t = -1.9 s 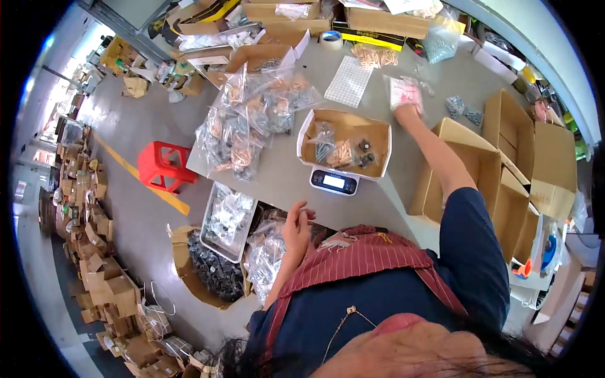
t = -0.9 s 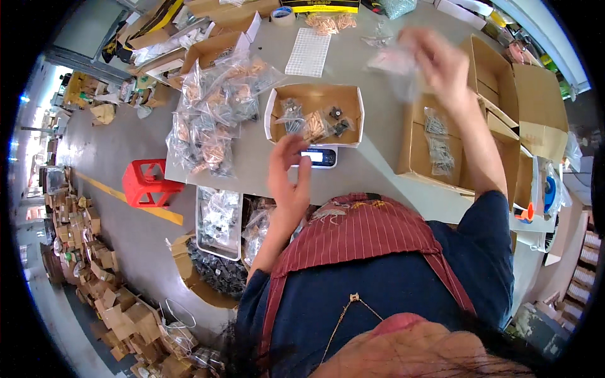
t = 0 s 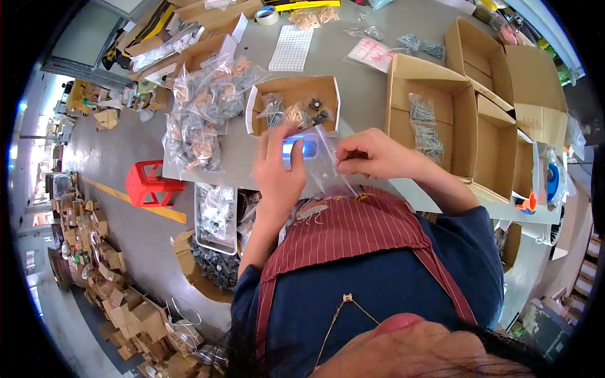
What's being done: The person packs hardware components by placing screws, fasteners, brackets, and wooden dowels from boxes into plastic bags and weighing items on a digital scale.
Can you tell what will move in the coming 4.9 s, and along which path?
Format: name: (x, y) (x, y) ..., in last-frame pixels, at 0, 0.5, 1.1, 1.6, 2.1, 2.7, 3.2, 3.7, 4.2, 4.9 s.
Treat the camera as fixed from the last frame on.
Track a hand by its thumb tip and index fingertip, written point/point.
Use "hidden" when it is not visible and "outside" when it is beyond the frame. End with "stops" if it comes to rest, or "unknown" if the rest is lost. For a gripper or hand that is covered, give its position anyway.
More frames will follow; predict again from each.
clear zip bag: (320, 163) (332, 162) (320, 148) (307, 172) (233, 213) (258, 185) (309, 168) (300, 193) (314, 173) (315, 169)
packet of wooden dowels: (296, 114) (296, 114) (296, 114) (296, 114) (296, 114) (297, 104) (287, 155) (295, 168) (305, 171) (318, 175)
left hand: (298, 139)/(296, 130) (341, 162)/(340, 167) (301, 161)/(293, 162) (293, 190)/(289, 176) (218, 223)/(209, 221) (248, 192)/(246, 186) (291, 168)/(289, 172) (283, 177)/(295, 170) (300, 180)/(299, 174) (292, 170)/(292, 166)
right hand: (344, 172)/(345, 164) (346, 169)/(354, 174) (355, 146)/(361, 143) (331, 168)/(314, 159) (322, 99)/(314, 89) (307, 103)/(307, 97) (302, 138)/(290, 135) (319, 156)/(308, 153) (328, 167)/(321, 168) (313, 114)/(308, 111)

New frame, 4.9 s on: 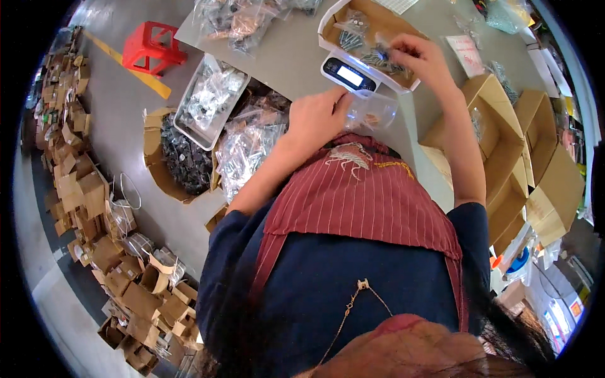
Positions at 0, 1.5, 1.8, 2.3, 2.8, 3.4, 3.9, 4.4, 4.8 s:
clear zip bag: (371, 112) (366, 99) (364, 98) (364, 101) (370, 104) (368, 99) (368, 98) (367, 102) (356, 106)
packet of long silver screws: (376, 60) (373, 54) (384, 34) (391, 94) (376, 95) hidden hidden hidden hidden
packet of blue-grey screws: (351, 40) (351, 40) (351, 40) (351, 40) (351, 40) (351, 40) (379, 45) (373, 86) hidden
right hand: (398, 60)/(393, 54) (380, 57)/(384, 41) (401, 48)/(405, 36) (422, 91)/(424, 100) (404, 95)/(408, 88) (368, 50)/(371, 48) (396, 32)/(393, 36) (389, 58)/(385, 58) (359, 93)/(356, 86)

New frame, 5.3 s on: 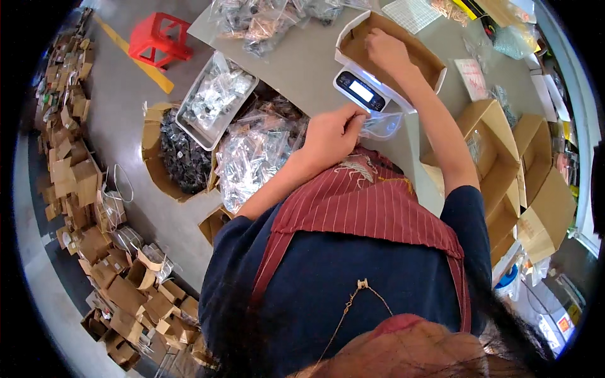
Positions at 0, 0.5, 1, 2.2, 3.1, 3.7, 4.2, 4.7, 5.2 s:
clear zip bag: (381, 126) (373, 118) (364, 126) (376, 133) (378, 140) (376, 137) (371, 142) (364, 132) (364, 131)
packet of white caps and small hardware: (372, 42) (398, 102) hidden hidden hidden hidden hidden hidden hidden
left hand: (359, 118)/(363, 114) (358, 109)/(362, 104) (355, 121)/(360, 108) (358, 122)/(358, 114) (368, 136)/(378, 119) (364, 123)/(365, 116) (364, 125)/(367, 120) (355, 115)/(355, 111) (345, 107)/(342, 103)
right hand: (367, 47)/(368, 38) (400, 84)/(396, 93) (368, 132)/(366, 125) (400, 143)/(393, 132) (391, 144)/(394, 137) (384, 142)/(389, 138) (376, 134)/(382, 125) (378, 135)/(382, 127) (389, 152)/(394, 145)

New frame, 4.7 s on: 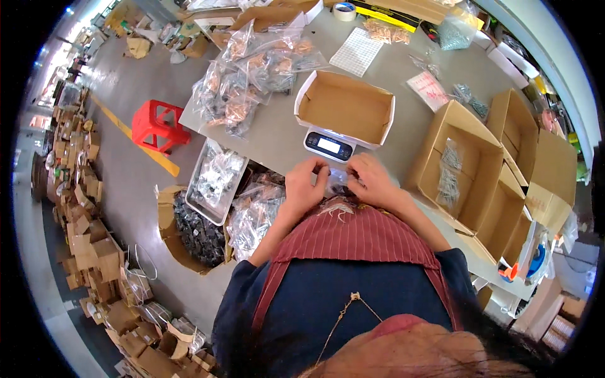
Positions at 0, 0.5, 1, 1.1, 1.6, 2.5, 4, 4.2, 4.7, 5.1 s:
clear zip bag: (337, 181) (338, 180) (320, 166) (318, 162) (231, 65) (250, 72) (260, 47) (279, 40) hidden hidden
packet of wooden dowels: (385, 33) (385, 33) (385, 33) (385, 33) (385, 33) (385, 33) (385, 33) (385, 33) (387, 34) (398, 53)
packet of white caps and small hardware: hidden hidden hidden hidden hidden hidden (435, 66) (435, 66) (432, 74) (469, 85)
left hand: (326, 169)/(324, 166) (318, 164)/(315, 162) (311, 170)/(318, 161) (312, 174)/(324, 166) (222, 80)/(240, 73) (259, 83)/(264, 80) (277, 51)/(272, 43) (323, 43)/(324, 28) (397, 52)/(396, 35) (409, 69)/(406, 60)
right hand: (350, 180)/(352, 172) (365, 192)/(368, 184) (340, 178)/(339, 183) (335, 167)/(331, 171) (386, 151)/(380, 150) (430, 151)/(429, 140) (464, 164)/(466, 155) (466, 139)/(468, 130) (436, 87)/(438, 80) (467, 83)/(467, 78)

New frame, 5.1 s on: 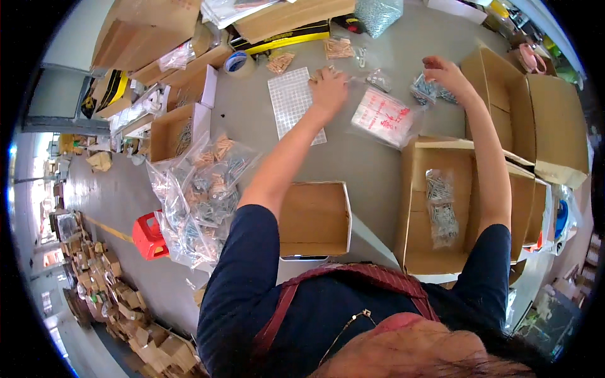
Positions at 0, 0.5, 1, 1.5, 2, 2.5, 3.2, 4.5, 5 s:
packet of wooden dowels: (327, 76) (290, 79) (417, 196) (485, 259) (507, 264) (492, 271) (411, 306) (312, 298) (284, 263)
packet of white caps and small hardware: (430, 80) (432, 102) (432, 142) (464, 225) (486, 242) (484, 246) (379, 280) (294, 293) (288, 236)
packet of blue-grey screws: (428, 91) (427, 84) (419, 164) (465, 230) (485, 251) (481, 251) (395, 281) (306, 298) (286, 251)
packet of black fasteners: hidden hidden hidden (490, 201) (490, 201) (490, 201) (462, 181) (309, 204) (309, 204)
left hand: (349, 88)/(341, 77) (271, 69)/(287, 67) (389, 176)/(405, 134) (457, 243)/(465, 220) (483, 248)/(486, 242) (485, 241)/(485, 236) (379, 290)/(395, 271) (291, 296)/(299, 287) (257, 262)/(264, 243)
right hand: (425, 72)/(423, 62) (431, 86)/(435, 83) (462, 160)/(450, 158) (477, 140)/(472, 136) (541, 180)/(537, 177) (507, 207)/(508, 193) (462, 177)/(450, 158) (316, 194)/(299, 181) (429, 188)/(423, 170)

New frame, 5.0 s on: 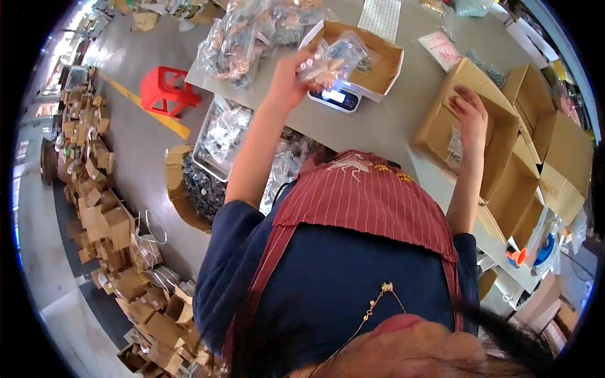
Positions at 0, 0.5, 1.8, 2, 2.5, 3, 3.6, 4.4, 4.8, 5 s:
packet of wooden dowels: (326, 71) (315, 56) (354, 46) stops
packet of blue-grey screws: (337, 59) (332, 61) (353, 66) stops
left hand: (308, 51)/(318, 50) (335, 36)/(319, 41) (418, 133)/(470, 109) (397, 137)/(443, 79) (409, 194)/(439, 178) (416, 135)/(420, 126) (437, 169)/(442, 161) (452, 189)/(455, 185) (461, 186)/(464, 182) (466, 151)/(470, 149)
right hand: (462, 98)/(460, 86) (481, 163)/(482, 155) (472, 157)/(481, 148) (476, 154)/(488, 148) (473, 159)/(486, 154) (463, 152)/(464, 143) (537, 226)/(539, 220) (522, 207)/(525, 200) (508, 168)/(509, 159) (474, 163)/(473, 155)

